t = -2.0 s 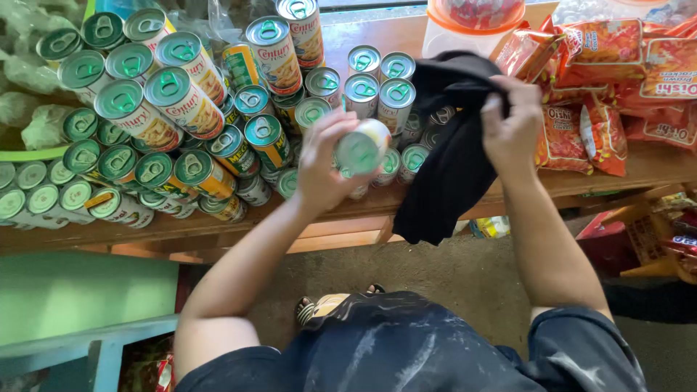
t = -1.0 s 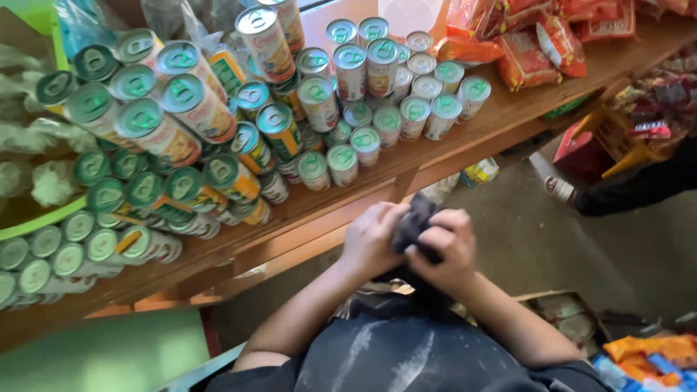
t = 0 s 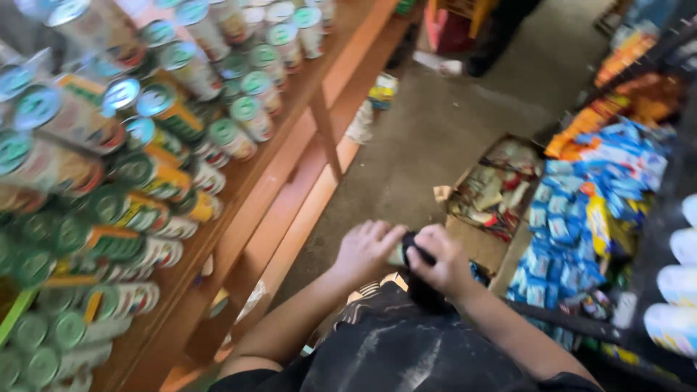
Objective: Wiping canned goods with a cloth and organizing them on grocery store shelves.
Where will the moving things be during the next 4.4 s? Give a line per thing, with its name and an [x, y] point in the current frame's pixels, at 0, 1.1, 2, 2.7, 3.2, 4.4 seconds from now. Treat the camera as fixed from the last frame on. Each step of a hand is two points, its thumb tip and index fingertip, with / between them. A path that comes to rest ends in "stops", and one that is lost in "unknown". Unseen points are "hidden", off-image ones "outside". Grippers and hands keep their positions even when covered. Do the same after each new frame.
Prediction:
black cloth: [420, 272] [554, 338] [501, 261] [457, 239] [454, 238] [446, 234]
white Century tuna can with green lid: [396, 250] [531, 312] [485, 232] [454, 209] [446, 212] [446, 201]
left hand: [394, 269]/[403, 230] [515, 319]/[564, 299] [470, 240]/[513, 225] [443, 217]/[484, 204] [436, 222]/[476, 207] [438, 210]/[469, 197]
right hand: [410, 251]/[413, 242] [546, 334]/[554, 322] [494, 243]/[509, 236] [466, 227]/[482, 217] [460, 222]/[471, 216] [450, 219]/[463, 216]

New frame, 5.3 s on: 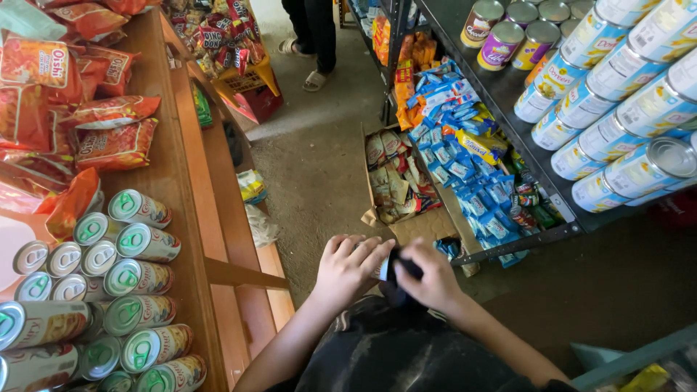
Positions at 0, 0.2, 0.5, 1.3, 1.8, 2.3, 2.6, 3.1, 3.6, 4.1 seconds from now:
left hand: [377, 270]/[391, 242] [384, 270]/[399, 249] [388, 271]/[401, 246] [369, 271]/[375, 237] [373, 272]/[386, 241] [371, 270]/[384, 241] [370, 265]/[382, 240] [373, 259]/[387, 240] [385, 255]/[398, 242] [384, 260]/[396, 239]
right hand: [393, 267]/[397, 260] [400, 263]/[403, 257] [405, 262]/[406, 253] [384, 266]/[388, 258] [394, 253]/[395, 246] [387, 272]/[393, 255] [386, 270]/[394, 257] [391, 255]/[399, 246] [399, 262]/[406, 256] [399, 265]/[406, 260]

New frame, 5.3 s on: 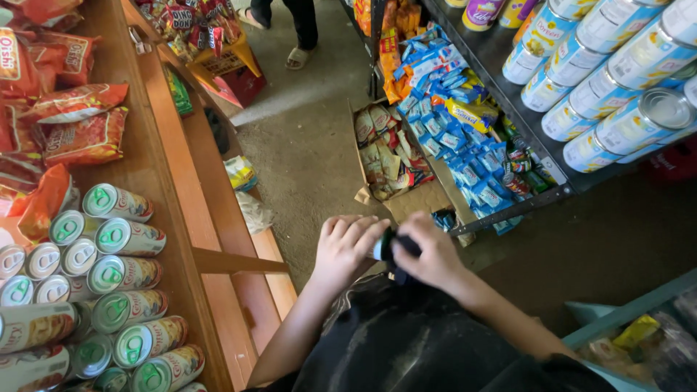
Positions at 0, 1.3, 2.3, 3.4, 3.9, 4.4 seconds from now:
black cloth: [401, 255] [518, 240] [603, 226] [445, 307] [457, 325] [479, 350]
white Century tuna can with green lid: [376, 246] [491, 221] [569, 221] [436, 335] [452, 358] [484, 380]
left hand: [378, 247]/[388, 221] [484, 242]/[516, 206] [562, 230]/[584, 192] [427, 325]/[411, 313] [443, 335]/[423, 347] [476, 357]/[450, 379]
right hand: [391, 245]/[397, 238] [504, 235]/[514, 227] [582, 222]/[588, 212] [424, 306]/[416, 299] [448, 338]/[438, 336] [471, 374]/[458, 370]

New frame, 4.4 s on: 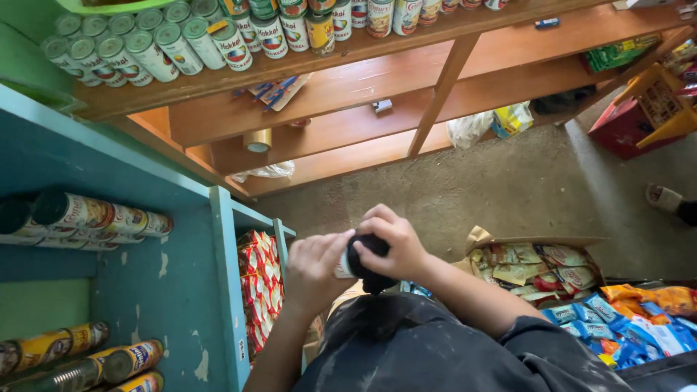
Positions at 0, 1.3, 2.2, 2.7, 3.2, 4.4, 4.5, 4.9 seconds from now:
black cloth: [371, 261] [348, 245] [356, 264] [393, 251] [385, 280] [400, 264] [416, 249] [398, 237]
white Century tuna can with green lid: [343, 262] [318, 218] [326, 221] [360, 251] [352, 221] [375, 214] [387, 231] [371, 204]
left hand: [359, 265]/[353, 230] [311, 220]/[320, 201] [322, 229]/[326, 201] [351, 252]/[362, 212] [345, 222]/[351, 196] [350, 212]/[357, 185] [367, 221]/[371, 189] [373, 199]/[358, 172]
right hand: [354, 249]/[359, 238] [321, 272]/[322, 242] [338, 265]/[336, 242] [375, 245]/[372, 211] [359, 266]/[364, 231] [391, 257]/[394, 218] [405, 229]/[402, 193] [392, 203]/[394, 179]

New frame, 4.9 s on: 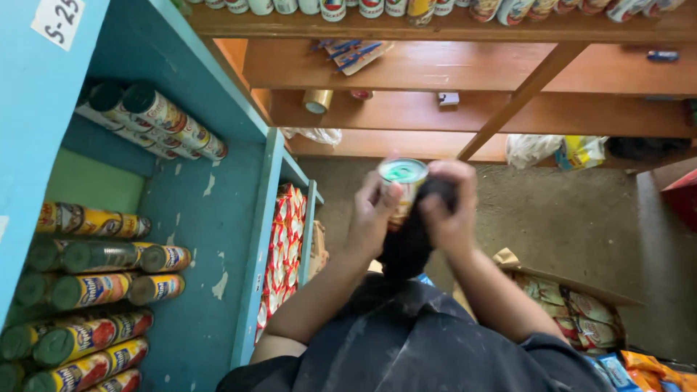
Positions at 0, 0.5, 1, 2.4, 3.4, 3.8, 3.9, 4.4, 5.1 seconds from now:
black cloth: [417, 231] [422, 243] [390, 250] [404, 290] [389, 292] [384, 288] [387, 290] [387, 292] [402, 298]
white Century tuna can with green lid: [400, 191] [399, 212] [348, 216] [248, 181] [237, 128] [240, 125] [240, 125] [240, 126] [236, 137]
left hand: [403, 186]/[396, 156] [391, 197]/[413, 182] [363, 193]/[371, 165] [269, 216]/[262, 202] [276, 153]/[241, 145] [278, 152]/[242, 147] [277, 153]/[243, 148] [279, 153]/[245, 147] [274, 182]/[231, 177]
right hand: [421, 196]/[431, 172] [430, 212]/[433, 181] [385, 238]/[400, 196] [403, 267]/[412, 256] [393, 277]/[402, 268] [391, 276]/[399, 268] [392, 278]/[401, 270] [392, 281]/[401, 273] [409, 287]/[417, 274]

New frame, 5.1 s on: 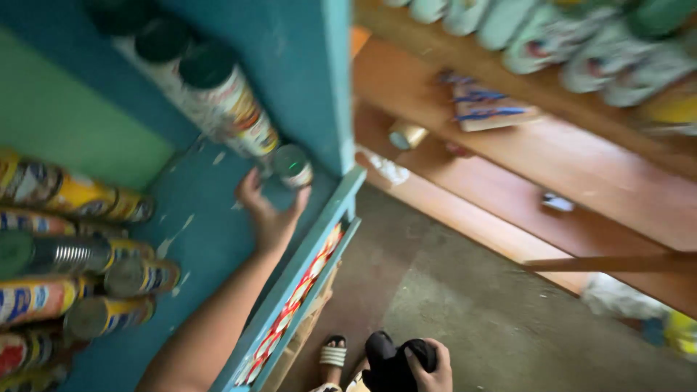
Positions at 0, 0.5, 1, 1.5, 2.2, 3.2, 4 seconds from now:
black cloth: [396, 364] [450, 389] [478, 280] [508, 263] [488, 275] [479, 387] outside
white Century tuna can with green lid: hidden outside outside [686, 17] [661, 57] [600, 302] outside
left hand: [305, 194]/[257, 171] [360, 201]/[365, 184] [560, 121]/[579, 88] [642, 81]/[682, 30] [621, 102]/[653, 34] [577, 324]/[630, 282] [491, 370]/outside
right hand: [409, 355]/[423, 342] [457, 363]/[475, 350] [500, 264]/[529, 266] [533, 264]/[555, 278] [508, 283]/[530, 294] outside [484, 383]/outside

